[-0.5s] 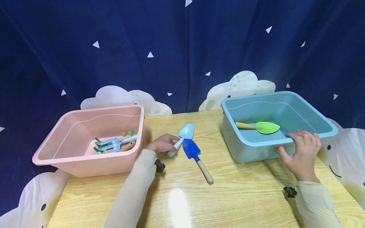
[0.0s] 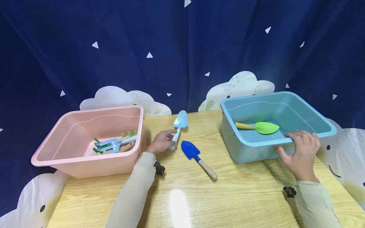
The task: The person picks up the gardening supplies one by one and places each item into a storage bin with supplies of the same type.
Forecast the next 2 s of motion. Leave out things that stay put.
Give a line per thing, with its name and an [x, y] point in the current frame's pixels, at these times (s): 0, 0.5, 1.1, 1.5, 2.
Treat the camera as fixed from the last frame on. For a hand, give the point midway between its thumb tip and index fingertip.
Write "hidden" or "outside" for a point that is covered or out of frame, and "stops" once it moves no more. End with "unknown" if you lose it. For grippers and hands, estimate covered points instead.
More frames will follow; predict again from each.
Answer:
light blue trowel: [179, 128] [183, 124] [202, 114] [211, 105] [218, 97]
left hand: [179, 137] [182, 134] [199, 126] [209, 118] [214, 111]

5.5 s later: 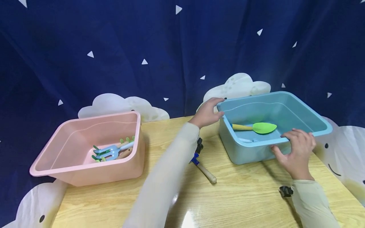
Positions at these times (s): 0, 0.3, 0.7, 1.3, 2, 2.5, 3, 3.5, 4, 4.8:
dark blue trowel with wooden handle: [197, 163] [197, 163] [197, 163] [197, 163] [195, 163] [195, 163] [192, 161] stops
left hand: [226, 106] [213, 110] [203, 119] [201, 141] [206, 167] [202, 170] [199, 165] [191, 164] [187, 163] [184, 166]

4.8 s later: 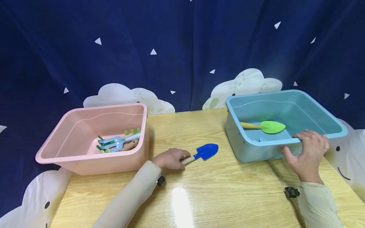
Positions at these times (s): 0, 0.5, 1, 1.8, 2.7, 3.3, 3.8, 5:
dark blue trowel with wooden handle: [197, 156] [203, 153] [205, 153] [205, 153] [204, 141] [201, 129] [203, 120] [214, 93]
left hand: [189, 162] [196, 158] [198, 157] [197, 157] [198, 148] [196, 138] [200, 130] [208, 105]

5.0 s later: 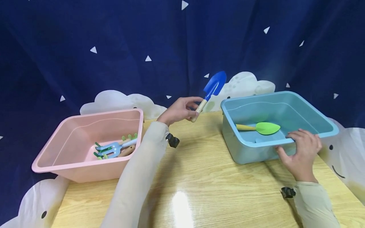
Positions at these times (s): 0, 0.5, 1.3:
dark blue trowel with wooden handle: [208, 96] [221, 88] [246, 85]
left hand: [203, 108] [214, 101] [236, 99]

